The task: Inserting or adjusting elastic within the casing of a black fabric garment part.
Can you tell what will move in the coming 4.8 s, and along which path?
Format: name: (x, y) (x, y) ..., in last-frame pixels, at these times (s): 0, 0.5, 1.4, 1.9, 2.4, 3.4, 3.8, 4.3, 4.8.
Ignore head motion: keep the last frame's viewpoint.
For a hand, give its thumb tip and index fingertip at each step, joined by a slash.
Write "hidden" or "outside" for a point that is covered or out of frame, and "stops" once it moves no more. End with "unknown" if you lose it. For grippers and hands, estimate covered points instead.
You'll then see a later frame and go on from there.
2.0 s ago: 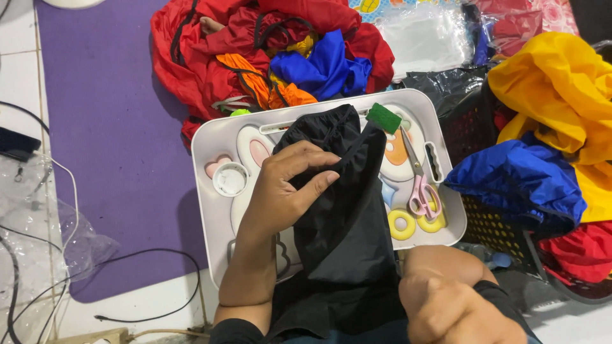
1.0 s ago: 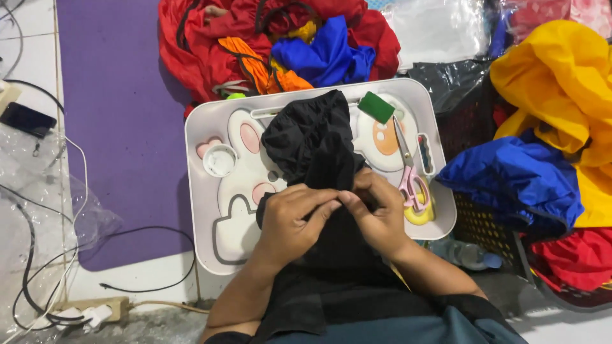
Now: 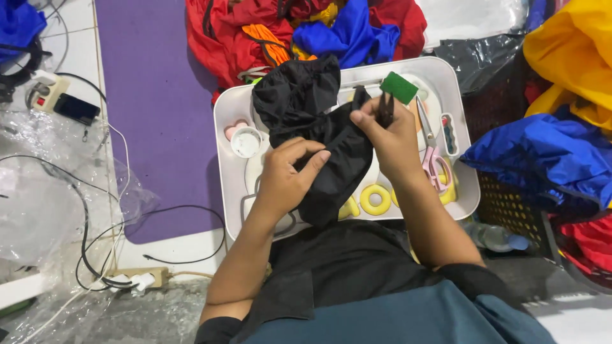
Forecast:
black fabric garment with elastic edge: (320, 134) (312, 121) (307, 121) (307, 124) (325, 128) (310, 124) (312, 124) (321, 134) (310, 121)
small black thread snips: (385, 109) (401, 122) (352, 147) (384, 133) (420, 110) (352, 152) (376, 149) (421, 160) (358, 146)
left hand: (328, 154)/(329, 153) (320, 150)/(330, 142) (320, 152)/(331, 140) (336, 162)/(342, 154) (321, 158)/(329, 164) (326, 158)/(332, 142) (317, 153)/(321, 137) (294, 175)/(302, 165) (329, 164)/(337, 157)
right hand: (351, 115)/(361, 117) (391, 133)/(396, 105) (354, 151)/(354, 133) (360, 136)/(360, 140) (392, 112)/(391, 122) (350, 158)/(353, 139) (366, 160)/(374, 142) (388, 163)/(390, 152) (350, 150)/(352, 147)

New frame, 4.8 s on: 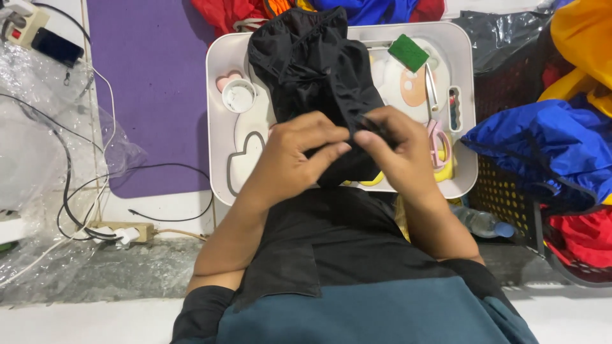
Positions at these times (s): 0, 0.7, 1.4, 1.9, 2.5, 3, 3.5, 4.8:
black fabric garment with elastic edge: (323, 94) (327, 99) (321, 98) (334, 106) (334, 108) (331, 109) (324, 106) (322, 136)
small black thread snips: (371, 126) (390, 127) (424, 111) (448, 99) (459, 98) (424, 120) (350, 136) (447, 87)
left hand: (341, 143)/(350, 137) (323, 134)/(335, 126) (328, 139)/(341, 126) (322, 145)/(325, 148) (311, 142)/(316, 153) (306, 133)/(321, 129) (312, 138)/(328, 131) (294, 149)/(301, 160)
right hand: (363, 129)/(364, 126) (385, 131)/(376, 107) (369, 141)/(370, 129) (423, 101)/(420, 112) (441, 94)/(436, 107) (432, 119)/(417, 100) (349, 144)/(352, 126) (420, 80)/(418, 92)

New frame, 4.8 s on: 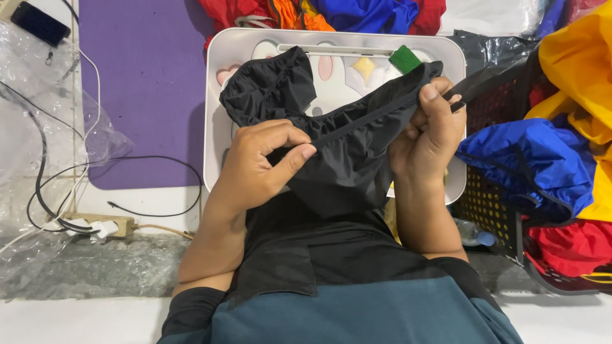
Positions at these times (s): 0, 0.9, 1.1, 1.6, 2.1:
black fabric garment with elastic edge: (335, 134) (331, 139) (329, 138) (324, 138) (321, 138)
small black thread snips: (457, 97) (386, 138) (405, 121) (406, 106) (347, 140)
left hand: (310, 144)/(315, 156) (317, 130)/(328, 129) (313, 144)/(320, 135) (312, 148)/(318, 130) (315, 147)/(325, 126)
right hand: (433, 89)/(429, 99) (355, 131)/(362, 130) (371, 117)/(378, 120) (394, 122)/(391, 100) (343, 151)/(349, 125)

